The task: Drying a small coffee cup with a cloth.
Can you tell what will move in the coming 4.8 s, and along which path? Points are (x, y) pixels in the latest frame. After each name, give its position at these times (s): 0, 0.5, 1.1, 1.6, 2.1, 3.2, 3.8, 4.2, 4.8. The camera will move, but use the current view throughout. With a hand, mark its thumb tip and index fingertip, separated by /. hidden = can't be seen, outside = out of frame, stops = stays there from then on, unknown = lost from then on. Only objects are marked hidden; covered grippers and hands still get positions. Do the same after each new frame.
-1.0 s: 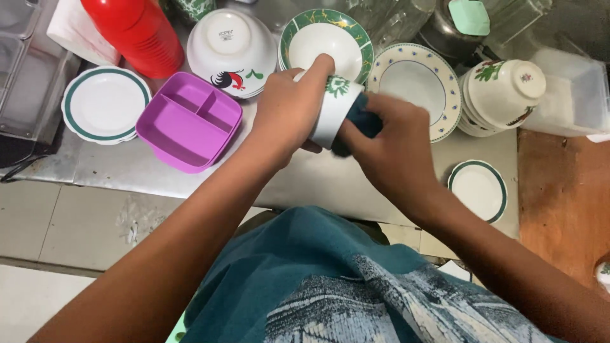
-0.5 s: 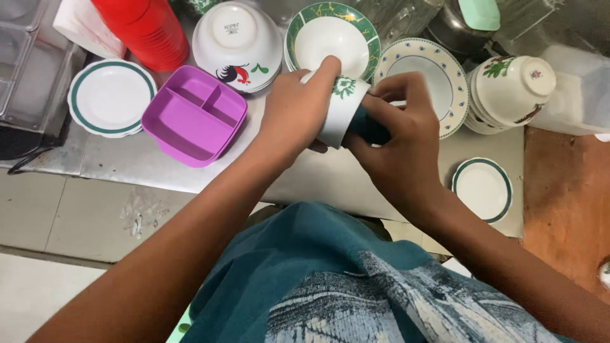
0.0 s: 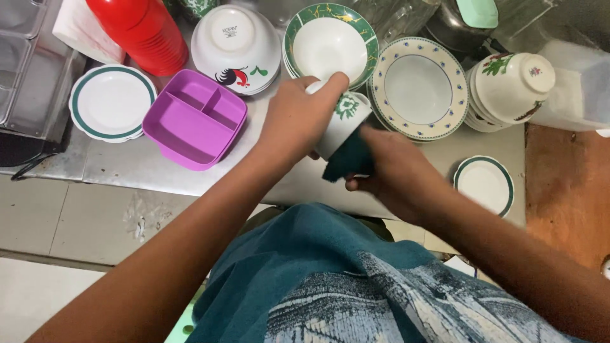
small white cup with green pattern: (341, 120) (351, 112) (351, 110) (352, 111) (360, 109) (356, 115) (354, 116) (355, 114) (340, 127)
dark teal cloth: (350, 156) (370, 142) (370, 142) (373, 143) (380, 142) (370, 151) (368, 152) (375, 147) (363, 159)
left hand: (343, 78)/(330, 92) (346, 68)/(346, 88) (353, 66)/(345, 87) (357, 70)/(343, 82) (368, 63)/(352, 80) (371, 75)/(347, 83) (359, 74)/(347, 89) (360, 72)/(342, 88) (343, 84)/(336, 102)
right hand: (351, 131)/(342, 143) (355, 134)/(346, 135) (369, 119)/(355, 121) (368, 121)/(358, 119) (381, 109)/(363, 121) (373, 117)/(355, 129) (368, 133)/(357, 133) (380, 120)/(362, 130) (369, 137)/(353, 147)

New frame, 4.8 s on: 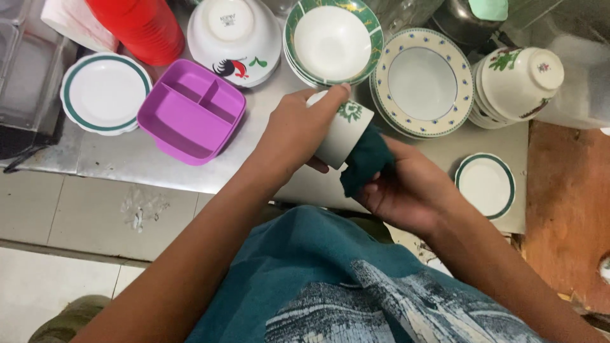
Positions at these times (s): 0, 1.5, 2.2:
small white cup with green pattern: (342, 128) (346, 116) (349, 118)
dark teal cloth: (366, 160) (372, 137) (370, 152)
left hand: (346, 84)/(338, 100) (343, 71)/(331, 87) (351, 80)/(337, 93)
right hand: (372, 137)/(355, 148) (355, 134)/(350, 126) (373, 126)/(361, 135)

